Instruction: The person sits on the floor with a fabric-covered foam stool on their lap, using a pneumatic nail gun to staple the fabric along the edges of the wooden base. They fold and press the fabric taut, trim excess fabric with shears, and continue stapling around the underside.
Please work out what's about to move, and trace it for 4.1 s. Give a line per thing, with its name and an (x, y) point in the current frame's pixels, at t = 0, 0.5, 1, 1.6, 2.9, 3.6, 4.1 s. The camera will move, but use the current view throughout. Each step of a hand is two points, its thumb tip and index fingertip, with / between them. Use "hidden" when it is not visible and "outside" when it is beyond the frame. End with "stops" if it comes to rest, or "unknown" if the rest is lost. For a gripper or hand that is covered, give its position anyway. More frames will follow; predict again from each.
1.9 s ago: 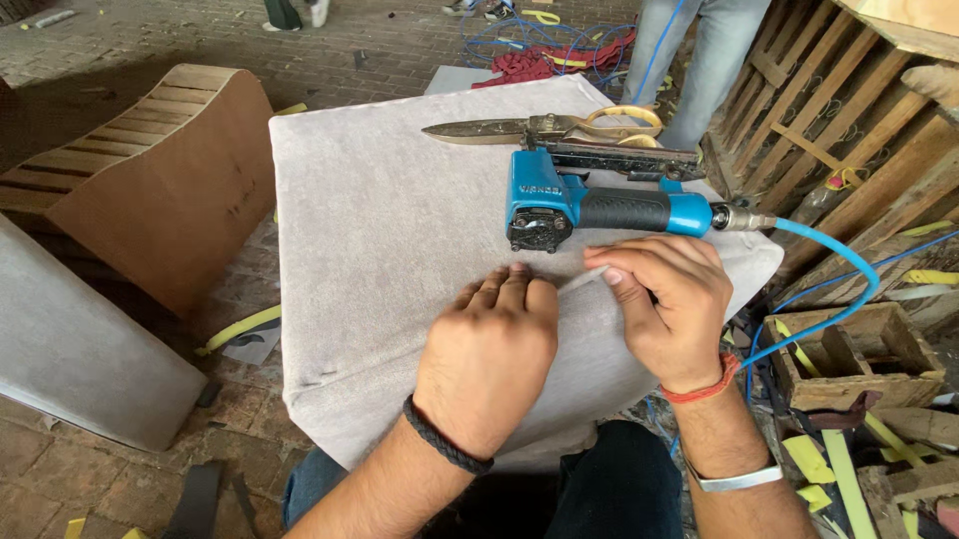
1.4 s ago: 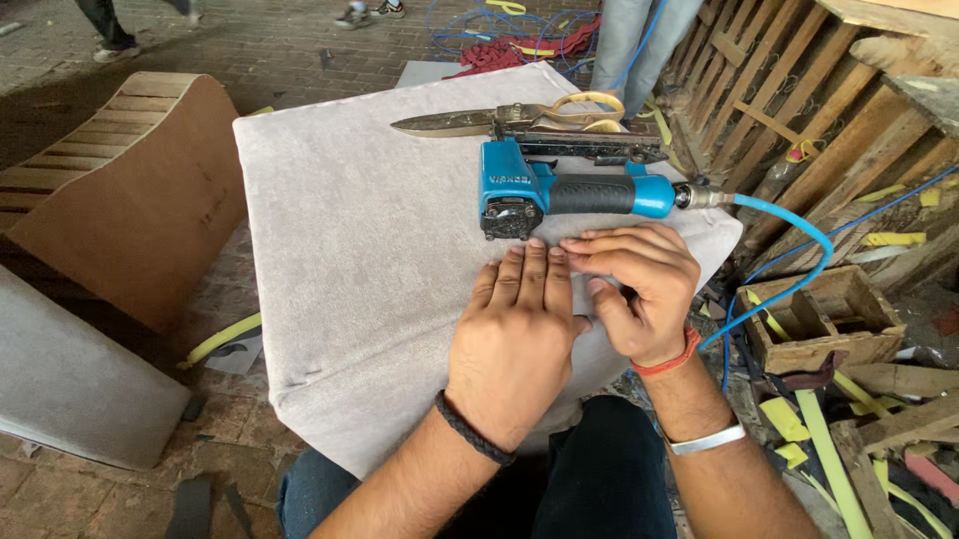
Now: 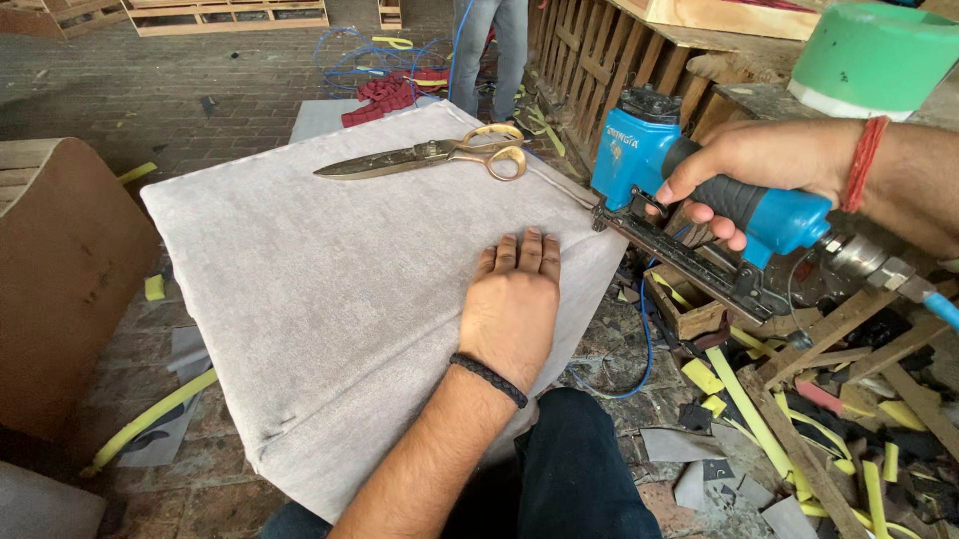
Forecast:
blue pneumatic staple gun: (697, 187) (678, 196) (658, 198) (639, 207) (563, 250) (434, 197) (440, 198)
grey fabric-covered stool: (382, 284) (373, 287) (370, 286) (361, 289) (347, 301) (356, 298) (371, 272)
left hand: (539, 284)/(543, 238) (541, 284)/(546, 240) (539, 284)/(542, 242) (502, 329)/(458, 241) (457, 334)/(450, 293) (457, 345)/(440, 298) (459, 337)/(443, 309)
right hand: (662, 202)/(683, 218) (632, 205)/(638, 228) (614, 212)/(625, 234) (591, 223)/(605, 246) (508, 253)/(537, 288) (458, 236)/(420, 187) (488, 288)/(477, 261)

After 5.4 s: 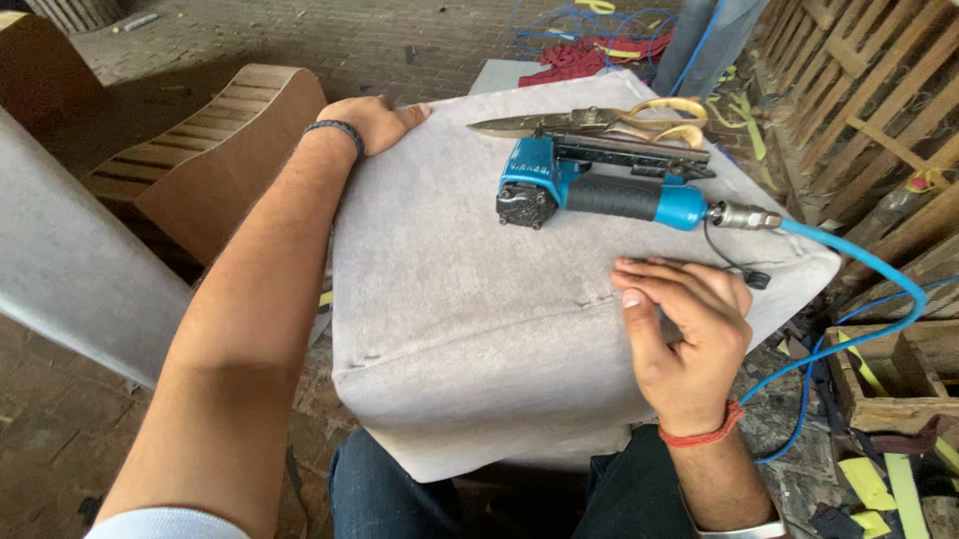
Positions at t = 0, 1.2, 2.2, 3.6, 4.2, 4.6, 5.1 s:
grey fabric-covered stool: (517, 269) (483, 263) (480, 262) (510, 279) (498, 277) (492, 272) (483, 271)
left hand: (434, 107)/(396, 107) (395, 206)/(373, 161) (477, 389)/(505, 356) (485, 403)/(507, 376) (480, 405)/(499, 378) (487, 405)/(506, 375) (489, 413)/(511, 383)
right hand: (626, 290)/(620, 276) (622, 218)/(607, 210) (619, 297)/(580, 267) (628, 512)/(606, 533) outside (690, 280)/(663, 253) (648, 301)/(624, 293)

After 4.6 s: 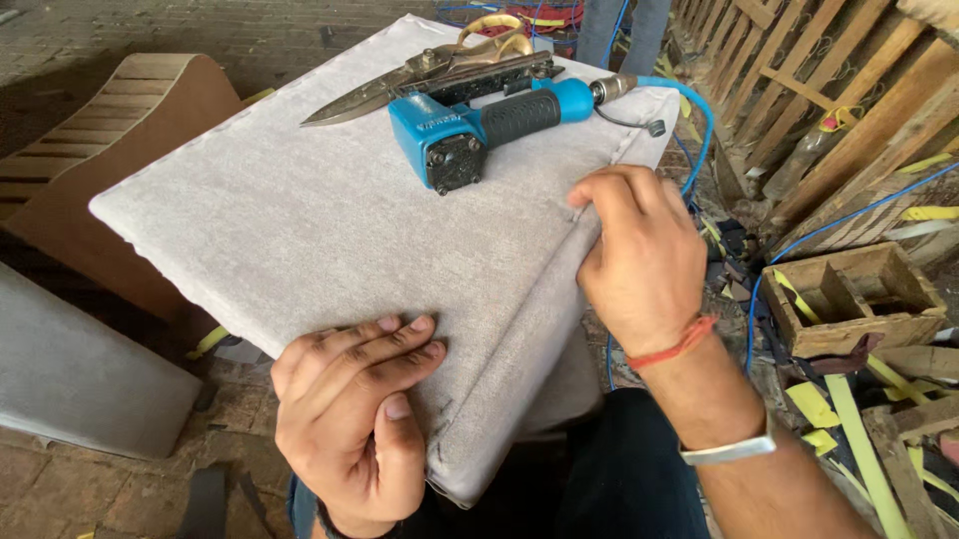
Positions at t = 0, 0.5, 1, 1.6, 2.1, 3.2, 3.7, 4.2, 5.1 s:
left hand: (407, 379)/(429, 346) (409, 388)/(435, 353) (409, 383)/(435, 351) (407, 374)/(430, 350) (403, 378)/(431, 351) (498, 400)/(490, 308) (478, 275)/(469, 230) (483, 287)/(483, 236) (496, 275)/(493, 220)
right hand: (612, 227)/(583, 202) (572, 252)/(547, 246) (565, 244)/(541, 239) (563, 263)/(529, 262) (565, 264)/(527, 262) (547, 253)/(522, 214) (550, 234)/(520, 220) (558, 231)/(525, 215) (562, 252)/(521, 221)

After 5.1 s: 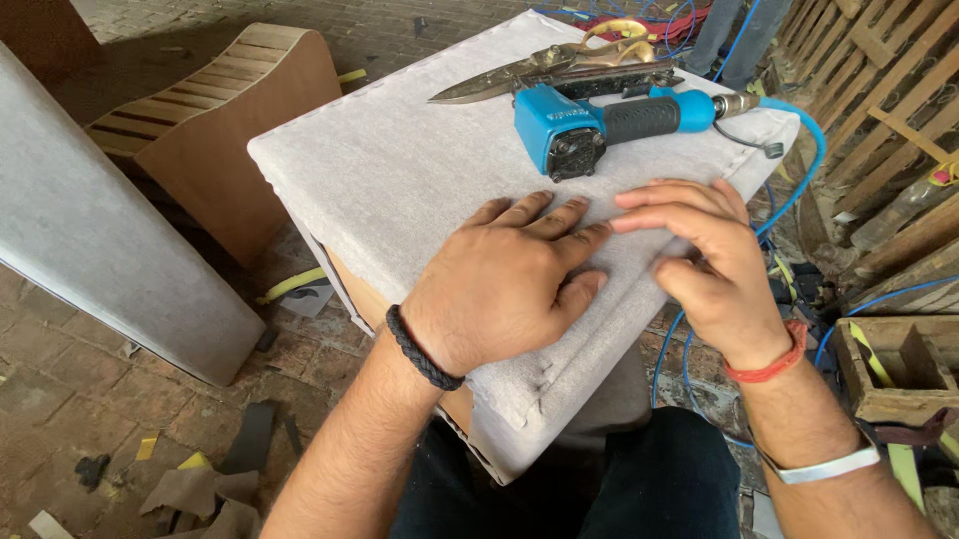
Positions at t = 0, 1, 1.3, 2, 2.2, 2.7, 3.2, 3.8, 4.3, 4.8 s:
blue pneumatic staple gun: (614, 118) (614, 118) (614, 118) (614, 118) (614, 118) (614, 118) (614, 118) (616, 121) (843, 167) (927, 210)
grey fabric-covered stool: (509, 225) (508, 222) (511, 224) (508, 225) (508, 224) (510, 225) (509, 226) (493, 232) (473, 230) (470, 231)
left hand: (596, 282)/(599, 228) (639, 316)/(577, 275) (612, 279)/(579, 276) (635, 359)/(610, 221) (622, 343)/(616, 224) (626, 349)/(642, 271) (635, 350)/(652, 281) (628, 361)/(650, 282) (643, 365)/(658, 287) (644, 365)/(660, 290)
right hand: (661, 271)/(624, 233) (650, 265)/(638, 243) (643, 263)/(633, 237) (644, 241)/(638, 244) (644, 249)/(641, 246) (655, 256)/(652, 255) (658, 267)/(654, 256) (636, 161)/(618, 80) (775, 204)/(833, 202) (800, 220)/(809, 247)

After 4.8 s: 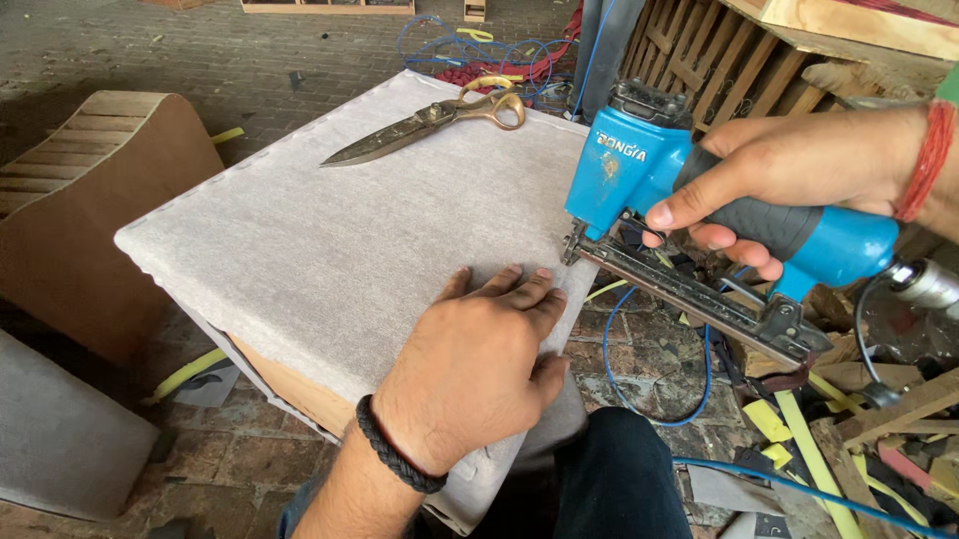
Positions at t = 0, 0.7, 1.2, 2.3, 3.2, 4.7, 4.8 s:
blue pneumatic staple gun: (712, 210) (702, 207) (696, 209) (687, 222) (696, 237) (690, 247) (696, 256)
left hand: (554, 369)/(554, 300) (550, 369)/(549, 301) (545, 360)/(545, 292) (542, 362)/(542, 294) (506, 345)/(523, 317) (501, 352)/(518, 324) (500, 351)/(518, 325)
right hand: (643, 226)/(656, 245) (638, 236)/(664, 244) (623, 230)/(640, 245) (622, 245)/(656, 256) (617, 246)/(627, 264) (615, 169)/(692, 278) (613, 159)/(698, 278)

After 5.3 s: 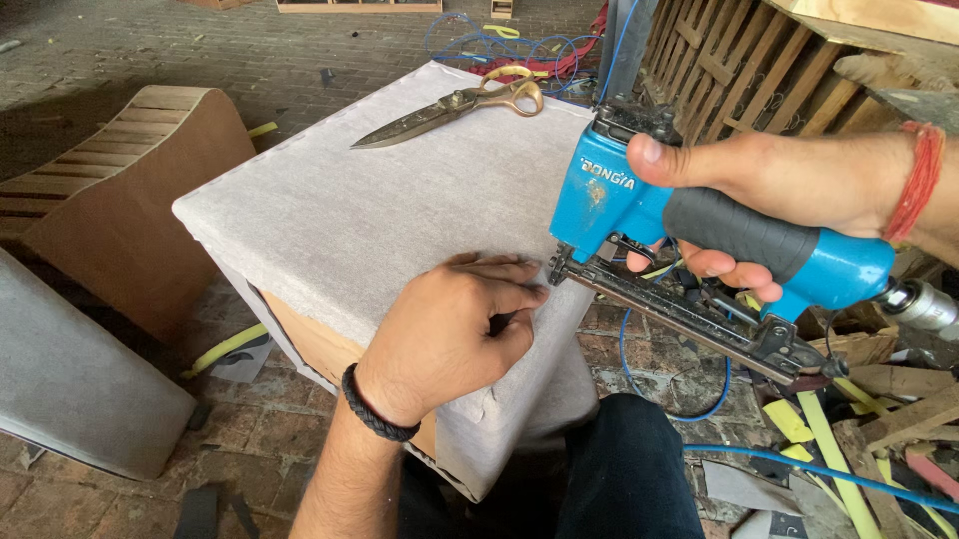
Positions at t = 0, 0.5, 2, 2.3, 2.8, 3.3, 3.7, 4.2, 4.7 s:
blue pneumatic staple gun: (704, 228) (703, 227) (694, 232) (693, 227) (698, 233) (692, 244) (701, 229) (689, 246) (688, 254)
left hand: (523, 325)/(539, 302) (491, 319)/(517, 312) (502, 314)/(516, 318) (501, 314)/(518, 316) (504, 307)/(520, 307) (502, 309)/(516, 313) (503, 310)/(520, 314) (506, 314)/(522, 312) (473, 278)/(493, 284)
right hand: (621, 156)/(725, 272) (620, 152)/(645, 265) (591, 157)/(638, 274) (589, 151)/(655, 280) (613, 160)/(720, 275) (605, 168)/(718, 286) (620, 153)/(723, 275) (585, 167)/(654, 292) (599, 165)/(655, 287)

